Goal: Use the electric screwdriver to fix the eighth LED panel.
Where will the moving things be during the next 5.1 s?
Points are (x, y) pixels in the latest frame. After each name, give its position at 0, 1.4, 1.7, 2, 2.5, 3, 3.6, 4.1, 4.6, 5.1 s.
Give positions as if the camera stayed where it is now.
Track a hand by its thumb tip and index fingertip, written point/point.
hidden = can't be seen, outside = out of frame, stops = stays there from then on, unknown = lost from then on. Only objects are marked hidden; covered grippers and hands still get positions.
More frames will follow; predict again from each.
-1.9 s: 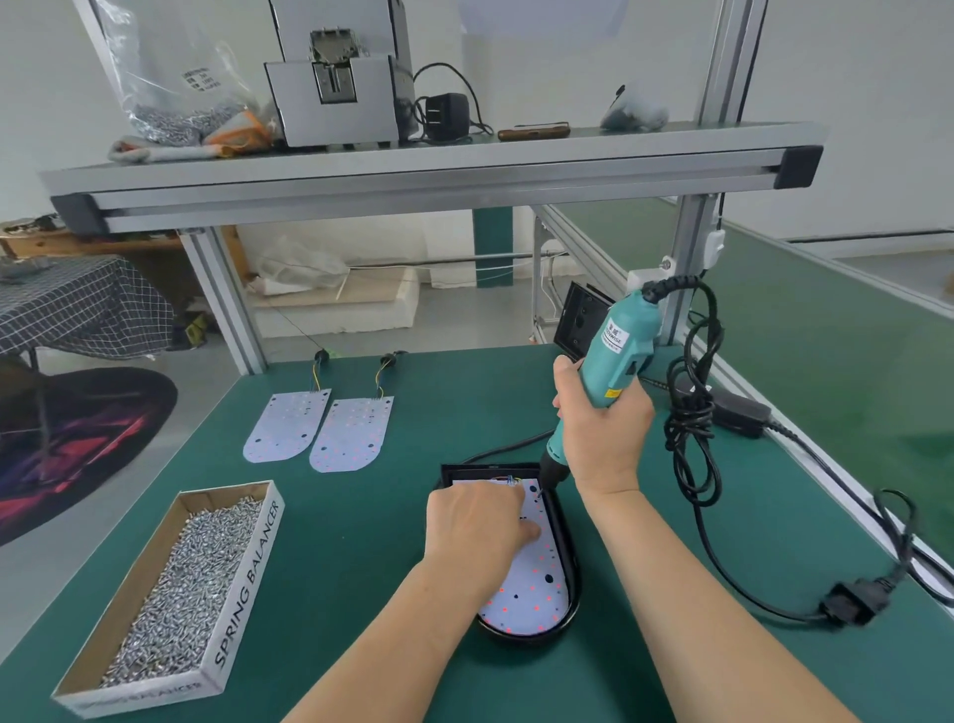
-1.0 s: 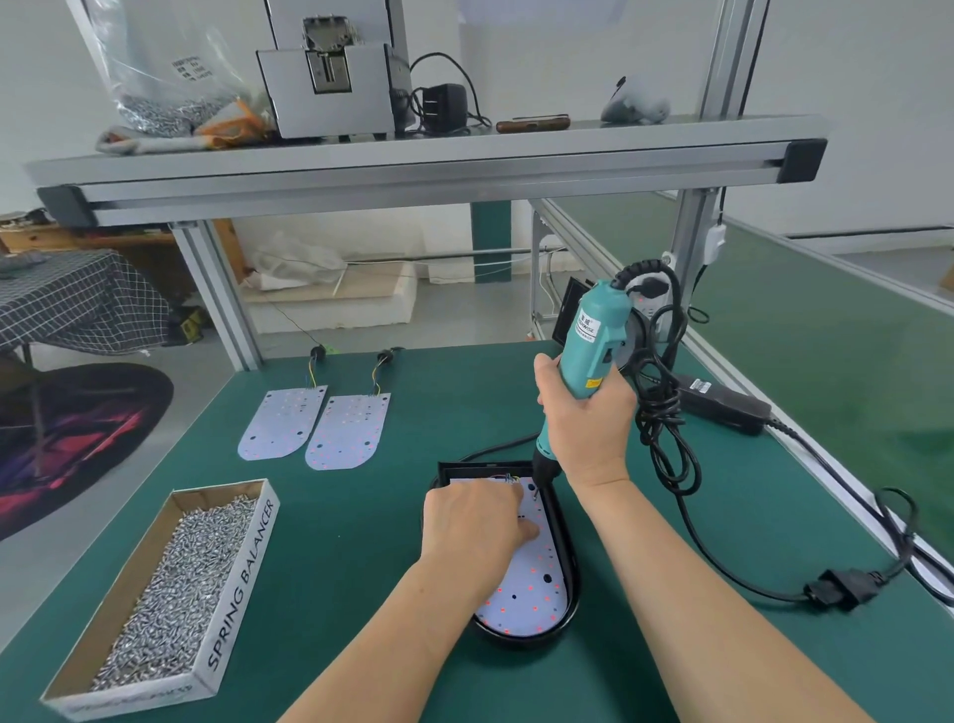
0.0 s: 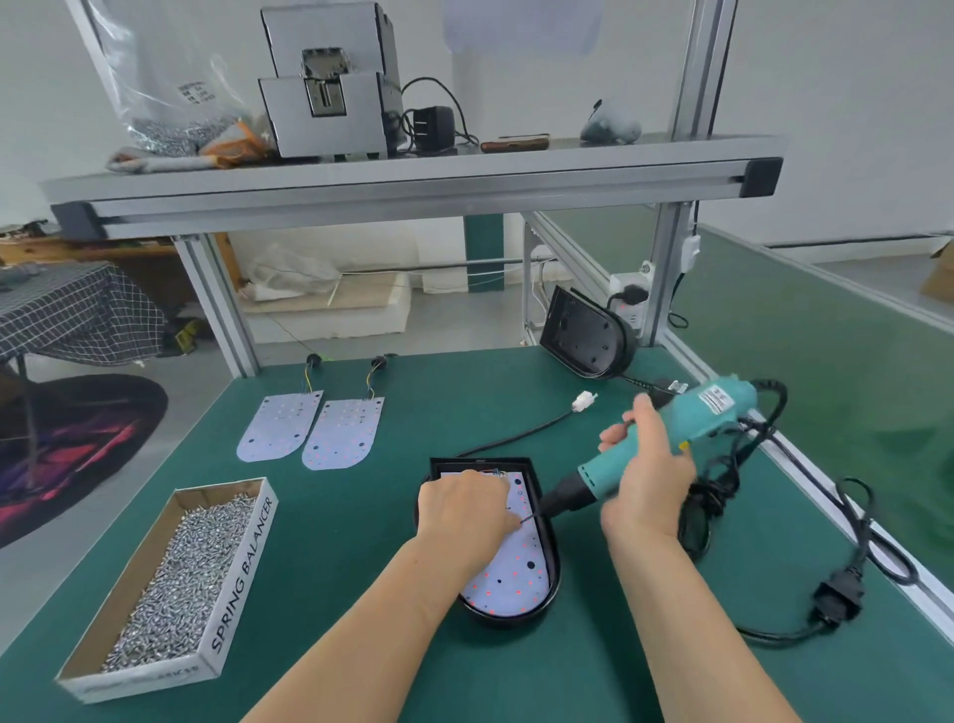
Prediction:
teal electric screwdriver: (648, 447) (635, 469) stops
left hand: (512, 502)/(494, 497) (495, 546)/(512, 530) (507, 524)/(515, 524) (511, 533)/(517, 530) (511, 546)/(520, 534) (507, 538)/(513, 523) (517, 533)/(521, 525) stops
right hand: (637, 396)/(634, 417) (662, 421)/(621, 438) stops

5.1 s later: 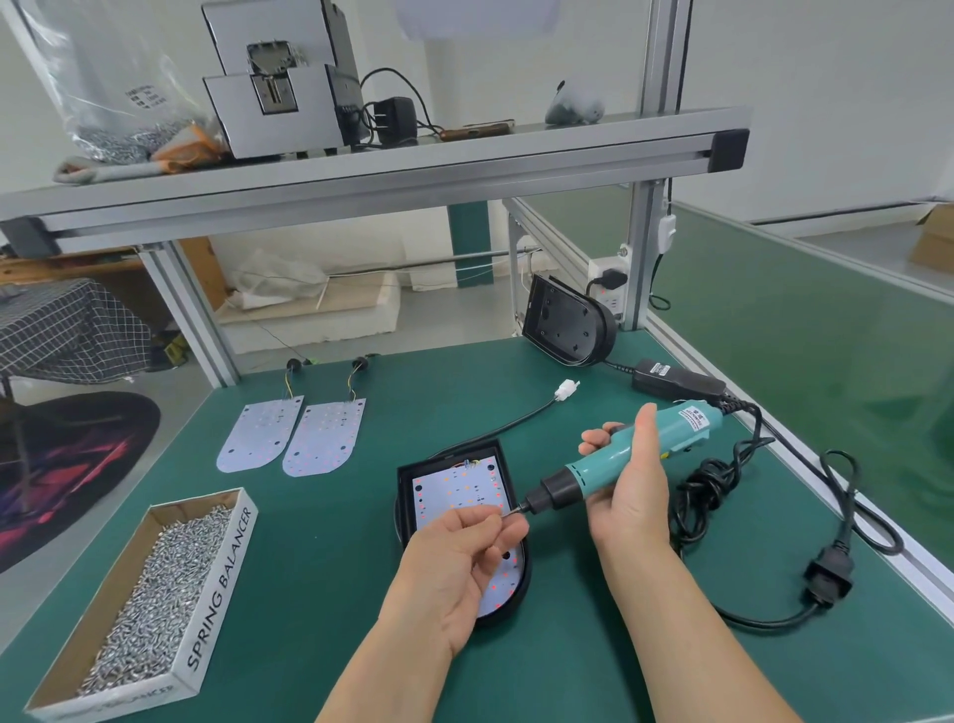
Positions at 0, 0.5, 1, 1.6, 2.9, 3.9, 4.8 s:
teal electric screwdriver: (622, 455) (624, 457) (626, 456) (616, 456) (553, 426) (534, 426) (625, 453)
black lamp housing with LED panel fitted: (464, 526) (464, 526) (463, 532) (487, 532) (491, 531) (489, 532) (481, 528)
left hand: (496, 525)/(500, 517) (497, 515)/(500, 510) (456, 506)/(445, 491) (470, 530)/(436, 538) (470, 534)/(461, 478) (472, 530)/(458, 478) (443, 503)/(422, 510)
right hand: (639, 401)/(607, 425) (643, 407)/(612, 432) (647, 405)/(615, 428) (636, 399)/(608, 425) (509, 401)/(516, 432) (487, 413)/(510, 448) (656, 401)/(615, 426)

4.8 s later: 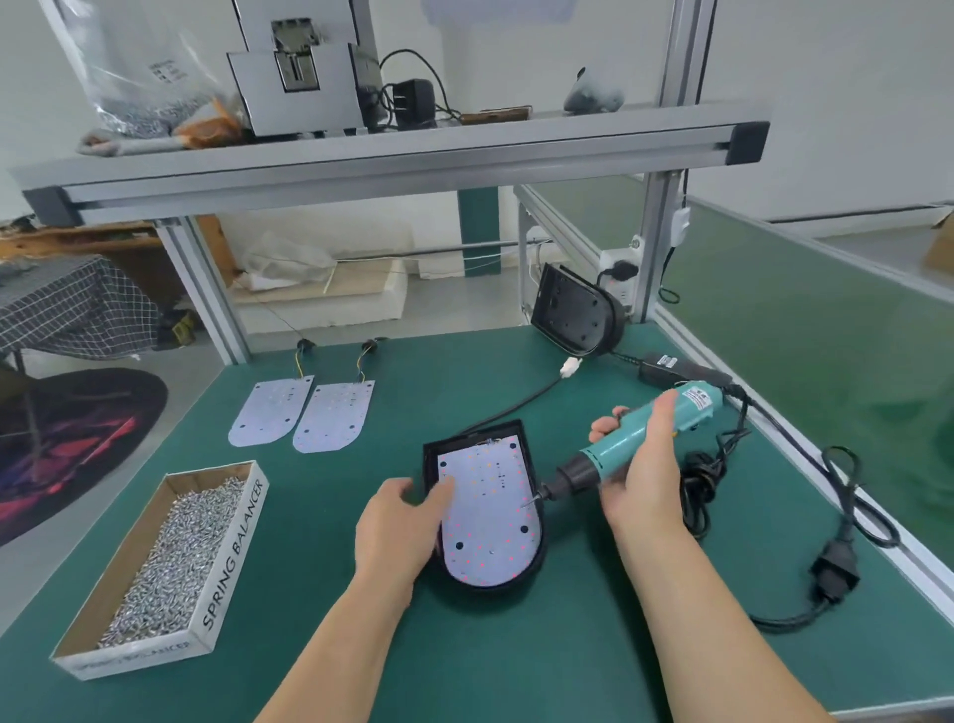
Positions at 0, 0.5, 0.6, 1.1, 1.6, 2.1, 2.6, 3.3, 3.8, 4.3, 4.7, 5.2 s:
teal electric screwdriver: (630, 440) (624, 443) (623, 441) (620, 442) (622, 441) (625, 443) (623, 442) (628, 444) (623, 446) (628, 445) (630, 445) (612, 386)
left hand: (450, 482)/(429, 489) (445, 496)/(452, 459) (457, 484)/(466, 467) (487, 512)/(493, 497) (494, 486)/(501, 494) (506, 506)/(514, 497) (499, 508)/(505, 496) (510, 505)/(516, 495) (507, 492)/(519, 430) (436, 490)/(401, 432) (495, 497)/(451, 494) (497, 501)/(484, 505)
right hand: (663, 389)/(621, 413) (664, 395)/(616, 416) (665, 395)/(617, 414) (659, 394)/(618, 414) (661, 393)/(618, 414) (663, 395)/(622, 416) (660, 393)/(620, 414) (665, 399)/(626, 421) (658, 399)/(622, 423) (662, 397)/(628, 418) (661, 396)/(627, 416) (624, 334)/(603, 362)

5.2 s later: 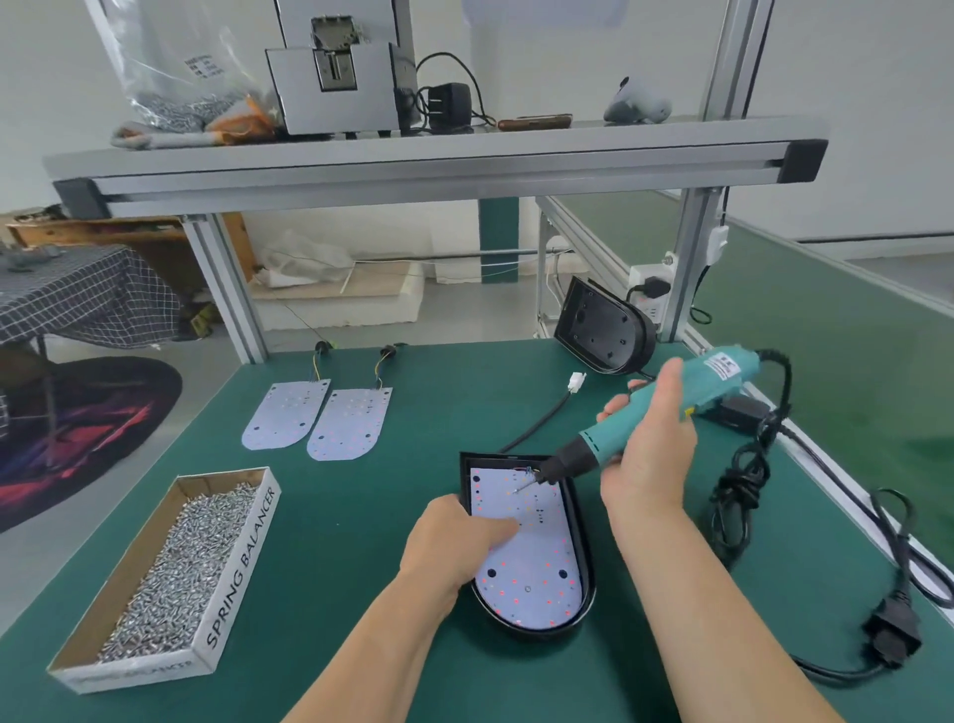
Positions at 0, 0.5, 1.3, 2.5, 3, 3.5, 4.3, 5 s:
teal electric screwdriver: (650, 413) (548, 359) (520, 360) (660, 358) (678, 456) stops
black lamp housing with LED panel fitted: (526, 541) (522, 541) (520, 541) (522, 543) (520, 541) (519, 539) (504, 506) (542, 477)
left hand: (520, 529)/(503, 529) (513, 526)/(500, 528) (511, 523)/(498, 523) (512, 527)/(501, 522) (510, 525)/(506, 519) (509, 521)/(503, 513) (498, 498)/(486, 493) (426, 497)/(435, 474)
right hand: (665, 358)/(640, 386) (524, 329)/(525, 361) (492, 334)/(501, 363) (657, 302)/(646, 339) (651, 441)/(694, 447) (595, 443)/(522, 415) (531, 442)/(517, 468) (579, 470)/(573, 487)

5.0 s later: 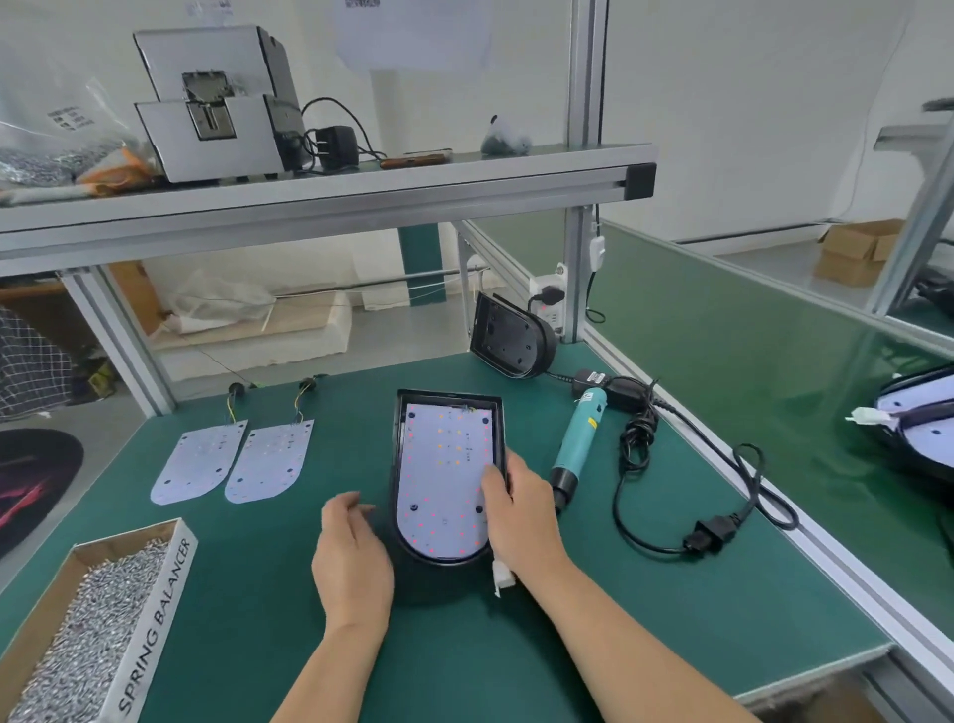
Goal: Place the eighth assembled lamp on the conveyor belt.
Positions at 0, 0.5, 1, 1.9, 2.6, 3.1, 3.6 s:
black lamp housing with LED panel fitted: (447, 477) (610, 443) hidden hidden hidden hidden (889, 384)
left hand: (350, 518)/(358, 495) (403, 525)/(404, 503) unknown
right hand: (490, 467)/(483, 483) (656, 454)/(645, 475) unknown

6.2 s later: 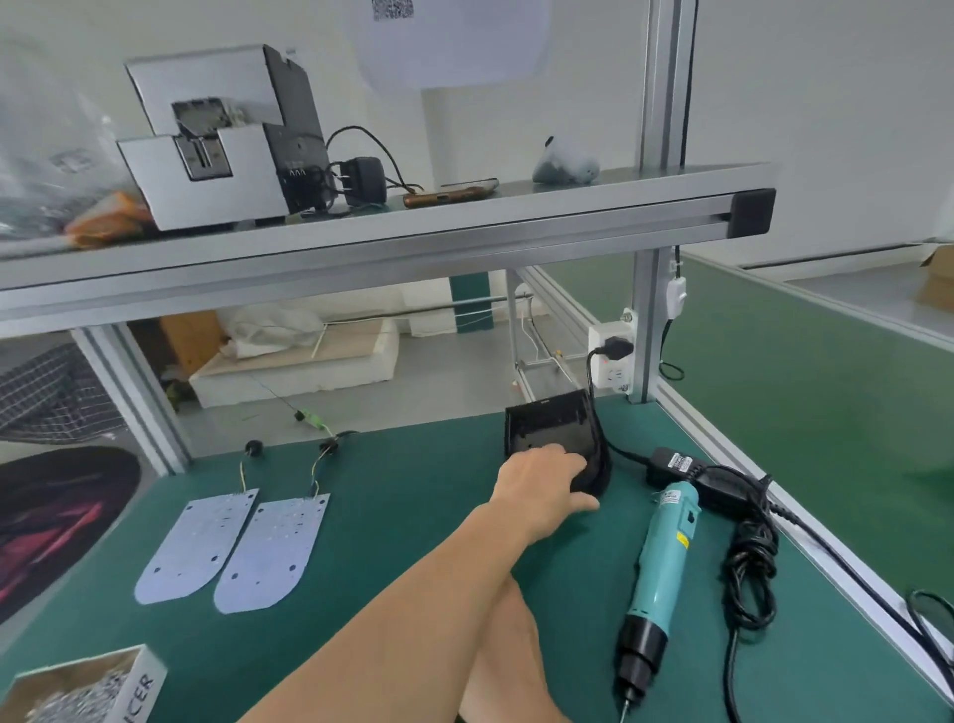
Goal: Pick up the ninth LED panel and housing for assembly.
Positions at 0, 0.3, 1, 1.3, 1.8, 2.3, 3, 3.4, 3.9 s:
empty black lamp housing: (552, 441) (492, 446) (408, 597) (409, 596) (408, 594) (407, 601) outside outside outside
empty black lamp housing: (599, 459) (564, 449) stops
white LED panel with cable: (271, 552) (271, 552) (271, 552) (271, 552) (315, 542) (258, 600) hidden hidden (380, 719)
left hand: (596, 494)/(563, 480) (532, 484)/(508, 477) (434, 709)/(377, 672) (269, 490)/(267, 501) (325, 479)/(319, 485) (298, 442)/(285, 463) unknown

